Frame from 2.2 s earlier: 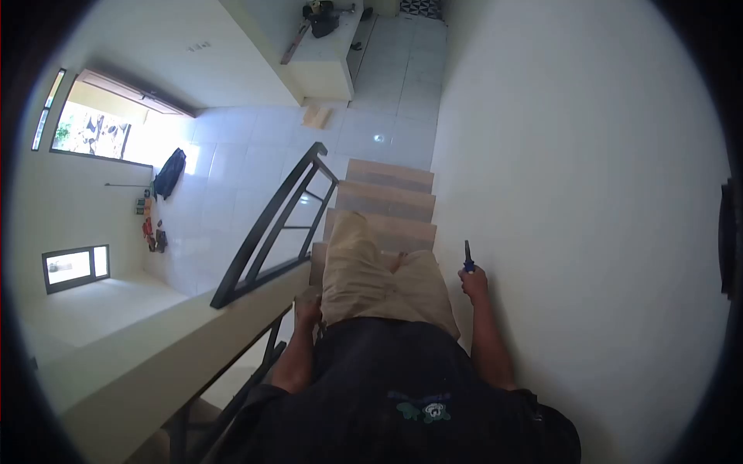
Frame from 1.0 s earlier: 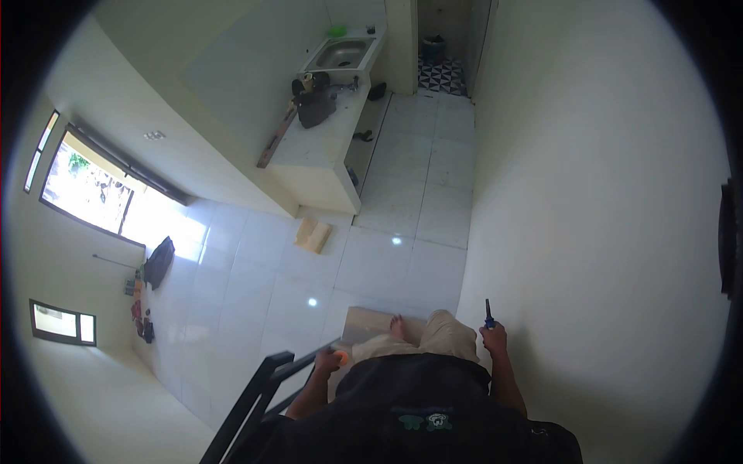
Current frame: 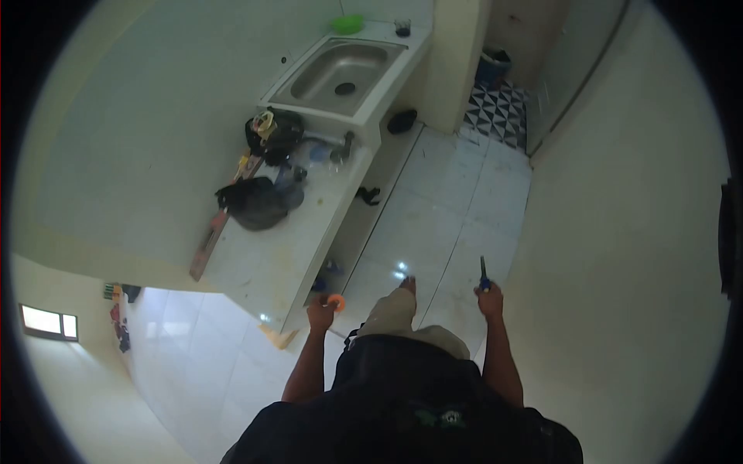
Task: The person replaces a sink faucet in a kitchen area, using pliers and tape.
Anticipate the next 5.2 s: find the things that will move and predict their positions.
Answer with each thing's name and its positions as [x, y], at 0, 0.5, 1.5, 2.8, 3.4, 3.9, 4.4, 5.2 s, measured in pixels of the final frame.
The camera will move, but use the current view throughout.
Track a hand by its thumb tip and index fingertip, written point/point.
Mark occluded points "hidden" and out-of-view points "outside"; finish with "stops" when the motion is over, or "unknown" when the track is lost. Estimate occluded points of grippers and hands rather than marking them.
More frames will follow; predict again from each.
blue and yellow pliers: [484, 280] [479, 174] [328, 58] [292, 59] [291, 59] [291, 61] [291, 63] [296, 66]
orange tape roll: [336, 303] [319, 215] [314, 205] stops
left hand: [336, 300]/[329, 295] [316, 214]/[316, 226] [320, 143]/[309, 148] [332, 114]/[316, 122] [332, 114]/[316, 122] [292, 56]/[302, 73] [290, 61]/[299, 57] [298, 68]/[304, 73]
right hand: [477, 284]/[484, 279] [478, 183]/[481, 179] [329, 61]/[330, 66] [296, 64]/[299, 63] [296, 65]/[298, 64] [294, 66]/[297, 70] [295, 70]/[304, 66] [302, 64]/[300, 71]

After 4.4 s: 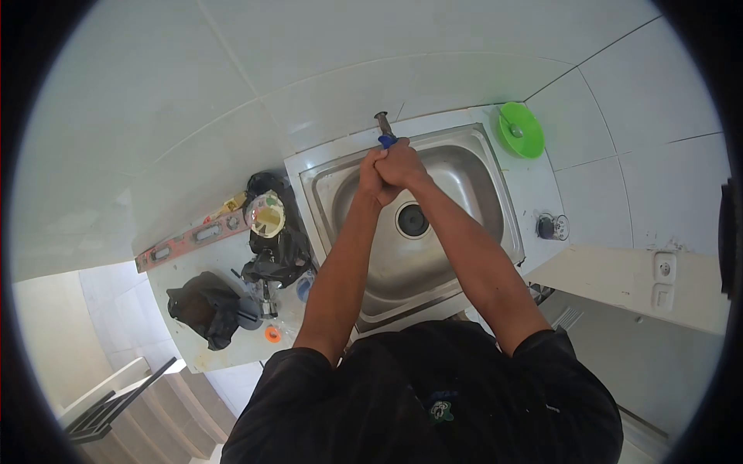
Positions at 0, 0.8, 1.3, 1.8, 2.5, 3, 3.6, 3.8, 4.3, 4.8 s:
blue and yellow pliers: [387, 139] [390, 147] [396, 142] [392, 137] [400, 146] [399, 143] [394, 142] [395, 143] [386, 142] [378, 145]
left hand: [382, 149]/[405, 142] [387, 157]/[390, 163] [385, 140]/[393, 154] [393, 141]/[419, 135] [394, 142]/[398, 151] [395, 147]/[392, 151] [390, 149]/[387, 152] [387, 150]/[384, 151] [419, 261]/[408, 253] [416, 208]/[383, 204]
right hand: [378, 159]/[401, 150] [396, 164]/[386, 162] [398, 155]/[392, 157] [388, 154]/[404, 148] [402, 158]/[392, 156] [411, 154]/[395, 151] [407, 153]/[390, 153] [404, 153]/[390, 154] [396, 158]/[378, 160] [390, 156]/[376, 159]

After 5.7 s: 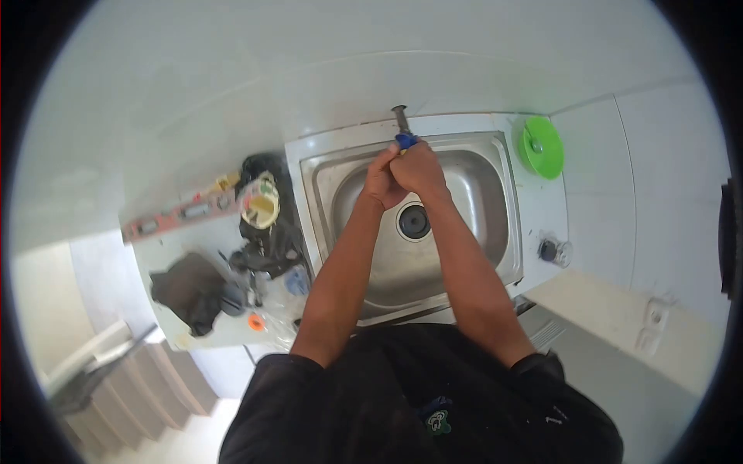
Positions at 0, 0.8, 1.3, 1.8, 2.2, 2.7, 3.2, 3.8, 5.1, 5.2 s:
blue and yellow pliers: [405, 138] [413, 141] [409, 137] [410, 144] [409, 143] [408, 140] [401, 147] [426, 276] [540, 332] [539, 326]
left hand: [393, 145]/[418, 144] [405, 138]/[408, 148] [407, 135]/[417, 146] [399, 146]/[394, 150] [397, 148]/[392, 152] [402, 146]/[395, 149] [397, 141]/[401, 152] [439, 270]/[437, 267] [536, 340]/[538, 331] [536, 335]/[536, 325]
right hand: [398, 154]/[410, 148] [419, 159]/[404, 160] [404, 154]/[419, 153] [417, 160]/[407, 165] [419, 159]/[409, 166] [411, 157]/[398, 159] [400, 157]/[411, 156] [427, 310]/[435, 285] [586, 355]/[587, 352] [591, 352]/[592, 348]

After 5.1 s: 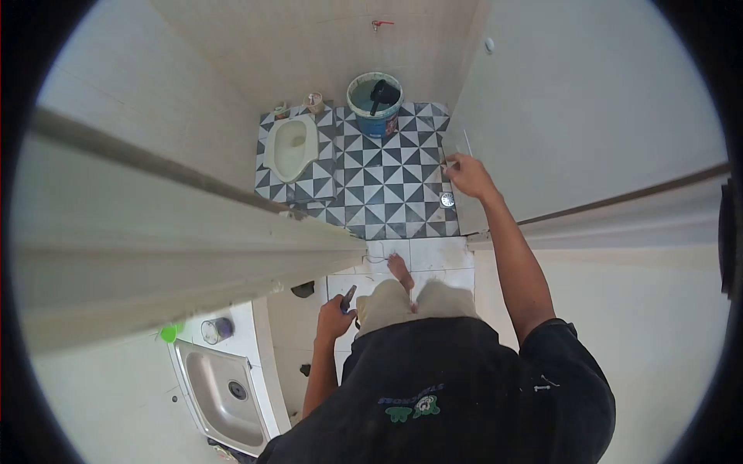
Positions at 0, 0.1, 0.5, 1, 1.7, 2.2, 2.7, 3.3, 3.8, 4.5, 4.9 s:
blue and yellow pliers: [346, 303] [346, 293] [342, 313] [362, 315] [396, 318] [360, 340] [345, 334] [374, 357] [366, 350] stops
left hand: [356, 312]/[344, 306] [355, 303]/[344, 298] [355, 318]/[344, 322] [368, 302]/[367, 311] [405, 314]/[409, 316] [379, 338]/[375, 341] [352, 323]/[351, 329] [385, 354]/[385, 358] [378, 345]/[373, 352] [382, 341]/[373, 345] [380, 343]/[373, 346]
right hand: [447, 171]/[450, 160] [449, 149]/[451, 139] [410, 60]/[413, 54] [380, 26]/[386, 26] [375, 25]/[379, 31] [400, 190]/[403, 184] [412, 241]/[415, 235] [412, 236]/[409, 233] [420, 249]/[422, 246] [412, 245]/[416, 239] [422, 253]/[424, 248]

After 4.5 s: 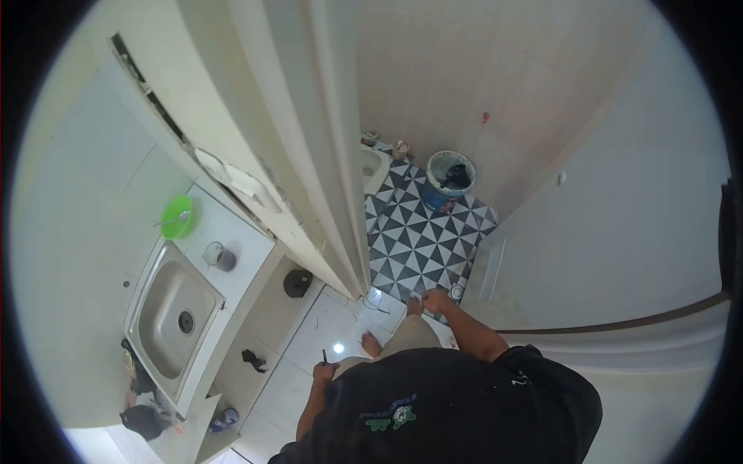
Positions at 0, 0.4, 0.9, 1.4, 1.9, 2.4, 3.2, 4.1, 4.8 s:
blue and yellow pliers: [325, 362] [324, 362] [325, 361] [325, 366] [329, 388] [300, 396] [170, 366] [128, 298] [130, 295]
left hand: [340, 368]/[329, 367] [338, 368]/[330, 367] [340, 367]/[331, 367] [339, 372]/[331, 370] [343, 388]/[339, 391] [310, 394]/[304, 388] [167, 368]/[175, 361] [161, 369]/[166, 368] [142, 334]/[147, 333]
right hand: [419, 301]/[424, 299] [423, 313]/[425, 310] [421, 313]/[424, 309] [420, 316]/[422, 313] [407, 310]/[409, 307] [346, 348]/[347, 346] [169, 375]/[171, 378] [136, 304]/[132, 306] [135, 301]/[133, 300]

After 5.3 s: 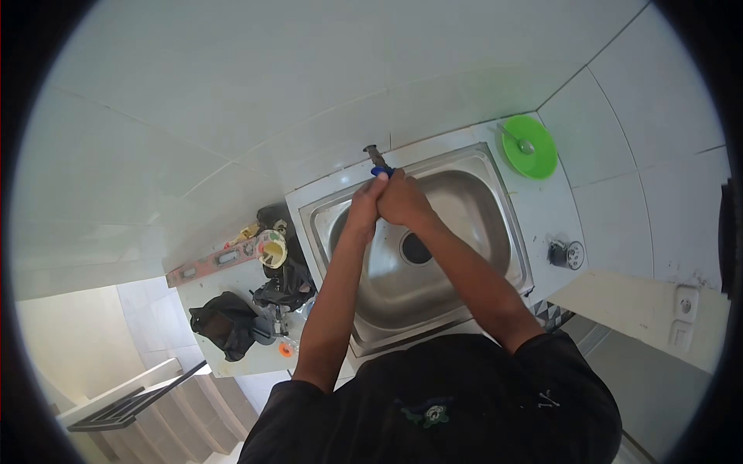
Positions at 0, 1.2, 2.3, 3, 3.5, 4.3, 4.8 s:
blue and yellow pliers: [381, 171] [381, 175] [378, 178] [379, 173] [411, 210] [414, 201] [385, 176]
left hand: [380, 174]/[388, 181] [363, 178]/[369, 181] [361, 175]/[373, 180] [363, 177]/[364, 177] [374, 150]/[374, 153] [373, 160]/[372, 166] [372, 177]/[376, 179]
right hand: [378, 196]/[393, 182] [379, 199]/[400, 185] [375, 200]/[389, 189] [378, 200]/[388, 188] [413, 225]/[413, 230] [425, 212]/[416, 216] [399, 191]/[388, 189]

